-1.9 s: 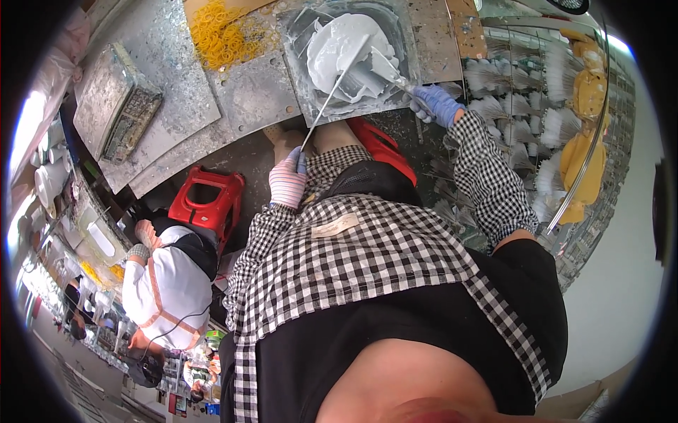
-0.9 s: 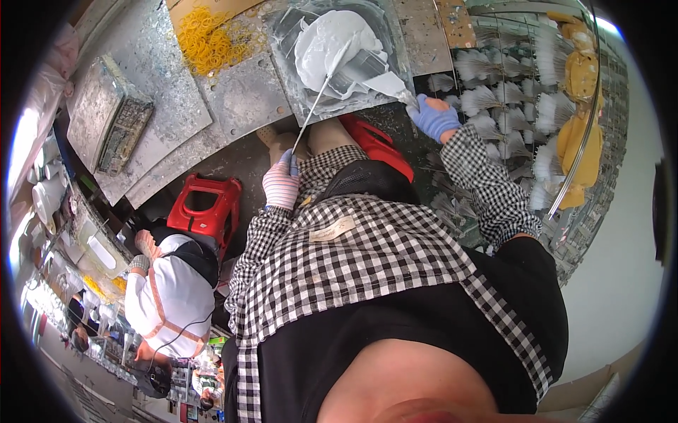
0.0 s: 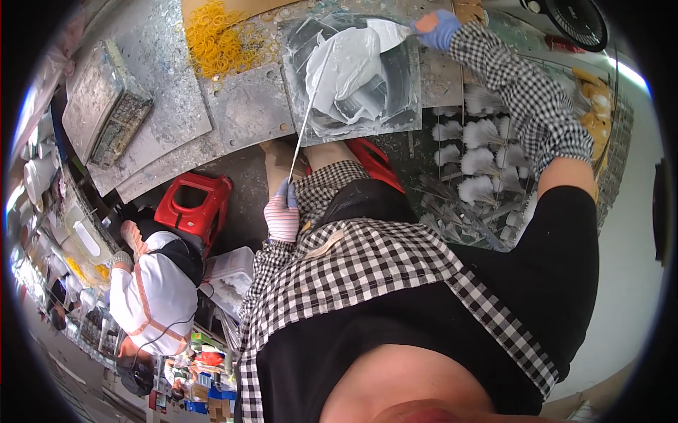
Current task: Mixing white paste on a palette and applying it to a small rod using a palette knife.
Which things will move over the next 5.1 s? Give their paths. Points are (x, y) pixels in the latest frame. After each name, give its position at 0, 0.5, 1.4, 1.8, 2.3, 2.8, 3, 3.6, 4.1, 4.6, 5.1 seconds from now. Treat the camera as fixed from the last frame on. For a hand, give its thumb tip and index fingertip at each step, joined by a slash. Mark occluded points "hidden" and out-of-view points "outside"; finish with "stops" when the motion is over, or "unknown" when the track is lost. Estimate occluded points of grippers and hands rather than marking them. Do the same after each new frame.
metal palette knife: (399, 32) (355, 38) (409, 54) (413, 75) (381, 126) (369, 104) (382, 120) (380, 88) (389, 95) (386, 94) (410, 127)
thin paste-coated rod: (310, 106) (304, 104) (315, 110) (318, 111) (321, 113) (314, 103) (312, 105) (323, 104) (330, 103) (335, 105) (337, 103)
left hand: (292, 187)/(288, 178) (294, 184)/(292, 177) (294, 185)/(291, 178) (294, 187)/(292, 179) (287, 183)/(287, 175) (268, 173)/(269, 164) (264, 170)/(266, 162) (278, 155)/(278, 149) (280, 164)/(280, 155) (293, 162)/(293, 153) (289, 161)/(289, 153)
right hand: (423, 34)/(424, 28) (363, 35)/(366, 31) (425, 54)/(429, 51) (434, 76)/(433, 69) (393, 140)/(399, 129) (365, 125)/(379, 124) (385, 137)/(397, 134) (397, 101)/(403, 100) (401, 103)/(390, 115) (399, 97)/(387, 111) (413, 148)/(422, 149)

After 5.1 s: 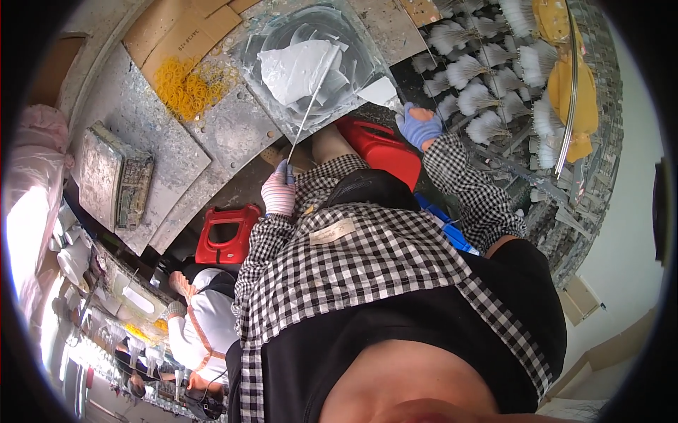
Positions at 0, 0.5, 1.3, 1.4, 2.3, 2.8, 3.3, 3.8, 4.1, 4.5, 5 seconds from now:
metal palette knife: (389, 98) (387, 75) (313, 10) (295, 17) (301, 47) (320, 43) (344, 57) (358, 59) (357, 78) (353, 101) (348, 81)
thin paste-coated rod: (312, 102) (317, 98) (315, 104) (316, 105) (313, 118) (281, 119) (289, 113) (309, 105) (307, 105) (304, 101) (301, 98)
left hand: (289, 168)/(286, 160) (293, 174)/(290, 163) (309, 182)/(304, 173) (311, 185)/(305, 175) (303, 199)/(298, 190) (301, 185)/(295, 180) (302, 183)/(297, 177) (305, 178)/(301, 171) (300, 178)/(296, 171) (290, 175)/(285, 167) (276, 168)/(273, 159)
right hand: (399, 116)/(408, 115) (398, 88)/(406, 87) outside outside (300, 35)/(302, 28) (331, 28)/(325, 25) (365, 50)/(354, 42) (377, 64)/(373, 53) (378, 83)/(373, 70) (366, 117)/(372, 104) (354, 102)/(363, 95)

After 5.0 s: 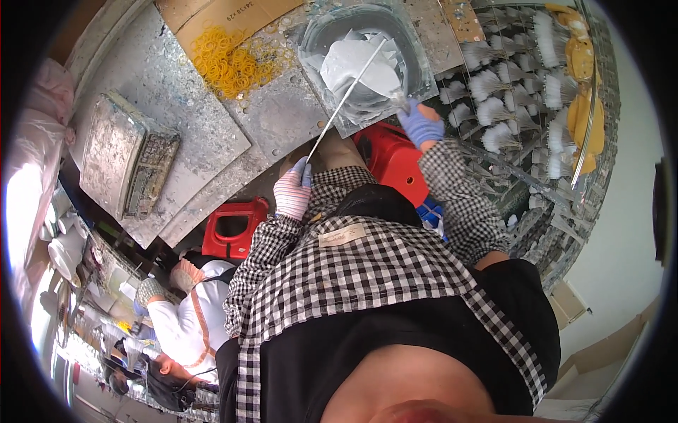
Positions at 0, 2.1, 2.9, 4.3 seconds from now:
metal palette knife: (393, 91) (367, 16) (352, 21) (352, 21)
thin paste-coated rod: (345, 98) (329, 106) (320, 113) (320, 113)
crumpled white rag: outside outside outside (405, 28)
left hand: (309, 167)/(307, 158) (347, 177)/(343, 170) (325, 196)/(317, 187) (331, 152)/(332, 153)
right hand: (399, 111)/(408, 106) outside outside (409, 41)/(411, 34)

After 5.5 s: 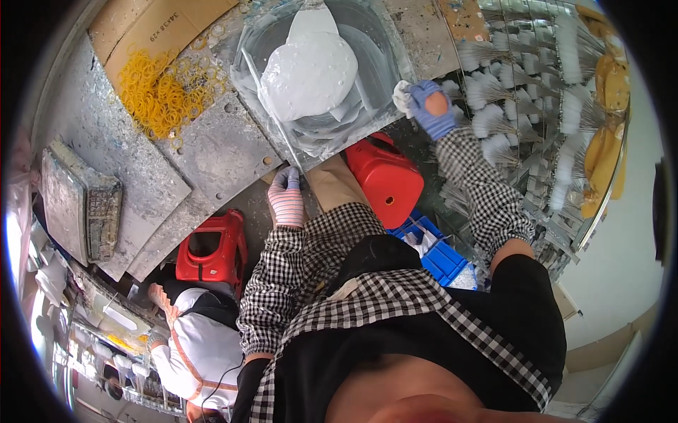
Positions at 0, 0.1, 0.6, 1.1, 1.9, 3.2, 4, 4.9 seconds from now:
crumpled white rag: (404, 98) (379, 109) (397, 108) (386, 40) (363, 20) (403, 23) outside outside
left hand: (296, 168)/(298, 168) (297, 167)/(300, 166) (293, 170)/(295, 170) (294, 171)/(297, 171) (296, 171)/(298, 172) (290, 172)/(291, 164) (271, 245)/(273, 236) (201, 286)/(203, 277)
right hand: (404, 99)/(401, 96) (377, 113)/(377, 107) (402, 109)/(403, 99) (393, 45)/(390, 36) (369, 15)/(367, 11) (416, 20)/(413, 9) outside (209, 43)/(228, 23)

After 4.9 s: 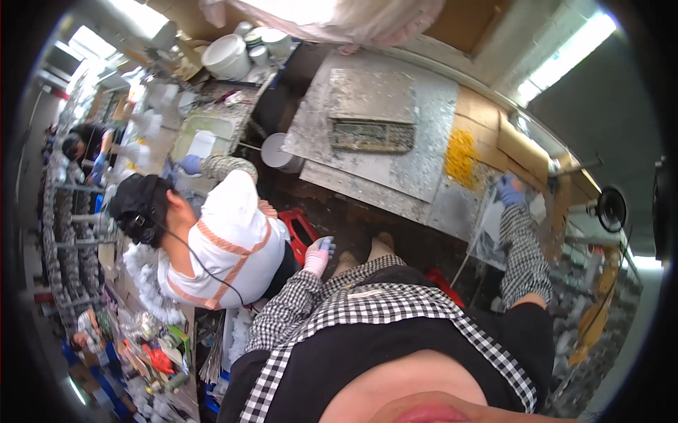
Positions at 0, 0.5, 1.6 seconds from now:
paint-splattered digital scale: (372, 110) (374, 114) (359, 164)
left hand: (329, 237)/(334, 237) (328, 138)/(325, 138) (349, 196)/(312, 193)
right hand: (497, 179)/(503, 180) (426, 115)/(421, 122) (445, 145)/(425, 141)

